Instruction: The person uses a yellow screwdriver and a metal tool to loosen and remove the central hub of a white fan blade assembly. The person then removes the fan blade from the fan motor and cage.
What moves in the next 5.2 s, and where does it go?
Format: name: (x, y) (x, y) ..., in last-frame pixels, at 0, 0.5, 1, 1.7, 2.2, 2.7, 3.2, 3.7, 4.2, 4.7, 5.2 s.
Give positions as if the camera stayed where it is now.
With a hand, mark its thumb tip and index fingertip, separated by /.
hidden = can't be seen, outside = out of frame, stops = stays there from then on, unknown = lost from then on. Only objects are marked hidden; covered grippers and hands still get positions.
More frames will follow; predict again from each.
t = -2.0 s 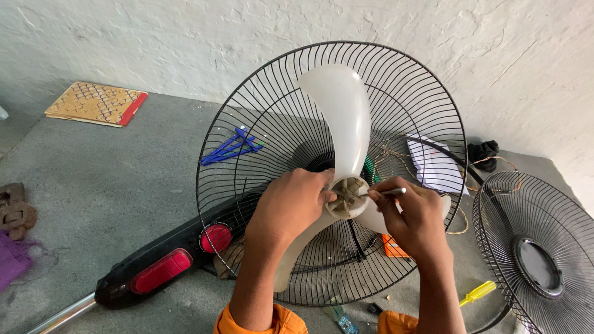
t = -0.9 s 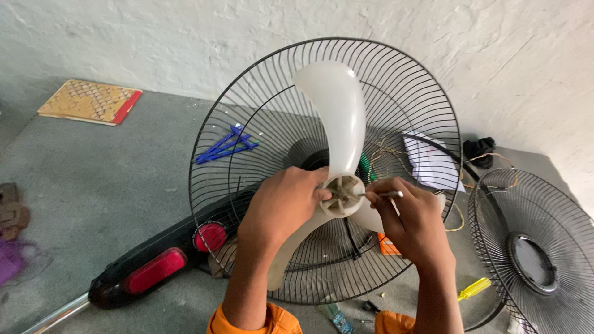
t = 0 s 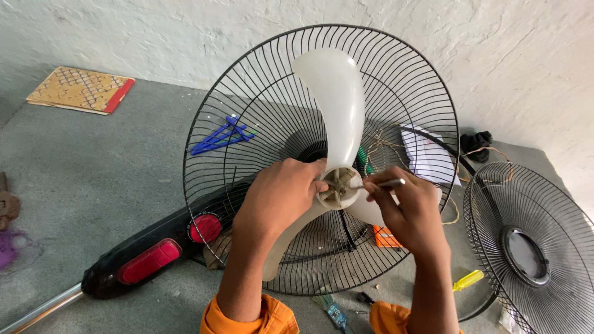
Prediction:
thin metal screwdriver shaft: (378, 185) (408, 186) (370, 188) (370, 184) (376, 188) (372, 191) (369, 190) (374, 194) (369, 186) (389, 204) (368, 196)
right hand: (368, 186)/(371, 183) (394, 186)/(394, 183) (360, 188)/(362, 185) (366, 191)/(365, 189) (369, 193)/(370, 188) (368, 199)/(366, 188) (366, 193)/(363, 185) (363, 197)/(364, 188) (362, 190)/(363, 183) (376, 205)/(375, 196) (362, 209)/(357, 196)

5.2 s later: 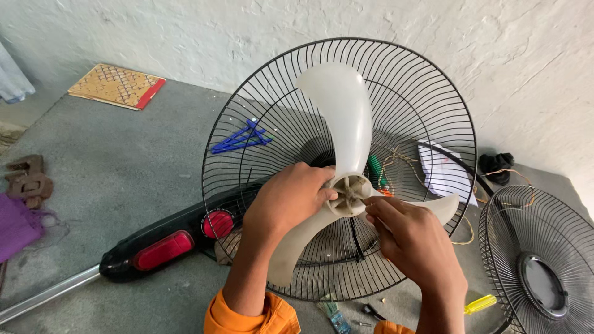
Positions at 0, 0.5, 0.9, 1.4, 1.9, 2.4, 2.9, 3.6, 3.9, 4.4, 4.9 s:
thin metal screwdriver shaft: (380, 209) (380, 207) (382, 216) (390, 209) (386, 203) (385, 212) (397, 215) (388, 225) (384, 228) (379, 230) (412, 245)
left hand: (338, 194)/(337, 180) (334, 200)/(321, 190) (335, 199)/(329, 178) (331, 204)/(312, 199) (330, 204)/(312, 199) (330, 204)/(308, 201) (330, 208)/(311, 203) (329, 209)/(312, 203) (329, 207)/(312, 201) (329, 208)/(312, 200) (333, 208)/(316, 202)
right hand: (372, 221)/(368, 208) (377, 219)/(369, 205) (371, 222)/(370, 210) (376, 211)/(376, 201) (376, 208)/(378, 199) (373, 216)/(373, 207) (383, 218)/(383, 209) (379, 229)/(377, 217) (380, 232)/(372, 216) (378, 234)/(371, 225) (406, 253)/(403, 236)

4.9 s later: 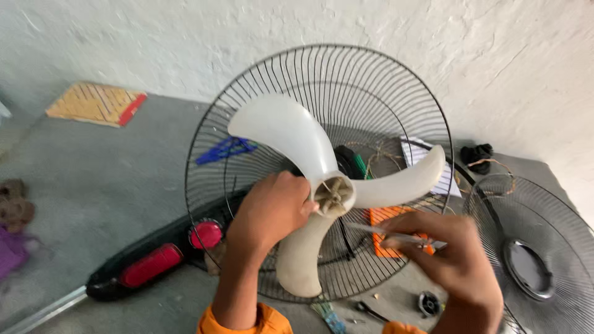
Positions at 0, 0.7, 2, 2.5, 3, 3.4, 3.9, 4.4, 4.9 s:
thin metal screwdriver shaft: (394, 235) (423, 200) (422, 191) (440, 188) (382, 185) (380, 188) (357, 193) (356, 199) (351, 194)
left hand: (317, 206)/(301, 202) (381, 226)/(379, 204) (380, 212)/(371, 202) (351, 188)/(357, 182) (297, 136)/(277, 101) (272, 130)/(241, 103) (316, 193)/(299, 180) (328, 211)/(309, 191) (327, 211)/(307, 199)
right hand: (390, 244)/(386, 227) (434, 200)/(424, 198) (437, 186)/(423, 187) (449, 185)/(439, 185) (387, 183)/(378, 180) (377, 185)/(374, 182) (347, 187)/(347, 184) (336, 196)/(340, 193) (336, 200)/(338, 193)

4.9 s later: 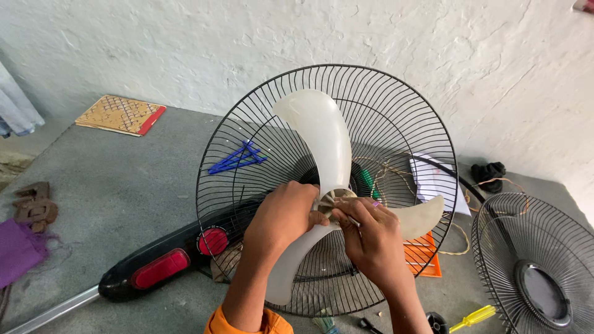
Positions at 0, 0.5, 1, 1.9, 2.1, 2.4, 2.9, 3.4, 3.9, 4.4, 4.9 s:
thin metal screwdriver shaft: (353, 208) (344, 211) (367, 215) (349, 208) (349, 207) (331, 217) (331, 219) (344, 207) (349, 220) (342, 209) (362, 195)
left hand: (330, 223)/(311, 211) (319, 220)/(315, 206) (327, 222)/(310, 208) (333, 221)/(311, 207) (328, 226)/(309, 210) (318, 216)/(313, 205) (316, 215)/(314, 206) (316, 216)/(313, 206) (317, 211)/(319, 203) (315, 209)/(314, 204) (316, 210)/(320, 199)
right hand: (338, 213)/(340, 206) (331, 228)/(329, 220) (348, 223)/(352, 214) (347, 220)/(336, 210) (343, 215)/(338, 204) (342, 218)/(334, 208) (342, 218)/(330, 210) (338, 213)/(330, 214) (348, 212)/(347, 215) (348, 201)/(343, 199) (356, 197)/(357, 190)

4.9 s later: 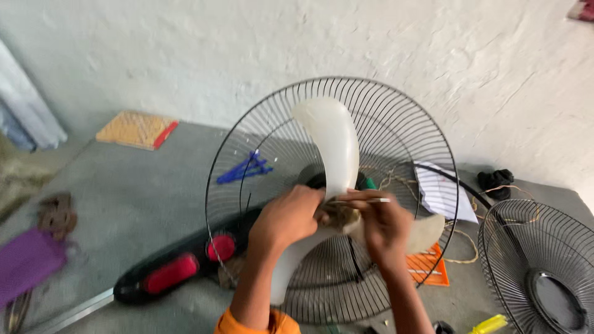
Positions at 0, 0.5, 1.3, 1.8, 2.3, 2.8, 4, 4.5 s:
thin metal screwdriver shaft: (362, 200) (382, 217) (368, 214) (374, 216) (382, 215) (377, 215) (373, 218) (361, 217)
left hand: (318, 216)/(322, 205) (338, 205)/(343, 183) (336, 201)/(338, 188) (340, 201)/(339, 190) (338, 203)/(338, 193) (337, 202)/(340, 188) (348, 209)/(355, 203) (350, 213)/(350, 208)
right hand: (357, 203)/(357, 195) (378, 216)/(387, 207) (372, 219)/(372, 212) (374, 220)/(373, 211) (372, 215)/(375, 211) (372, 214)/(374, 210) (375, 219)/(381, 214) (361, 219)/(366, 214)

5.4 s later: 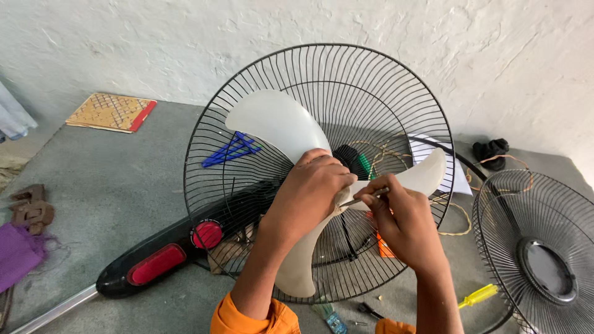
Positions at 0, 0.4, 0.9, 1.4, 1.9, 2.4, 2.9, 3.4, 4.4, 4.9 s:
thin metal screwdriver shaft: (364, 198) (366, 194) (365, 190) (368, 192) (368, 187) (368, 186) (367, 189) (345, 241) (390, 136) (382, 121)
left hand: (345, 190)/(354, 179) (344, 190)/(354, 175) (342, 189)/(348, 187) (341, 190)/(351, 185) (340, 189)/(350, 187) (339, 187)/(348, 188) (338, 171)/(360, 124) (356, 188)/(320, 111) (346, 184)/(343, 138) (349, 192)/(341, 141)
right hand: (368, 196)/(371, 193) (370, 190)/(372, 191) (369, 184)/(369, 185) (373, 183)/(375, 189) (372, 183)/(369, 184) (372, 183)/(370, 184) (372, 183)/(366, 188) (341, 241)/(347, 245) (401, 157)/(404, 135) (398, 143)/(400, 122)

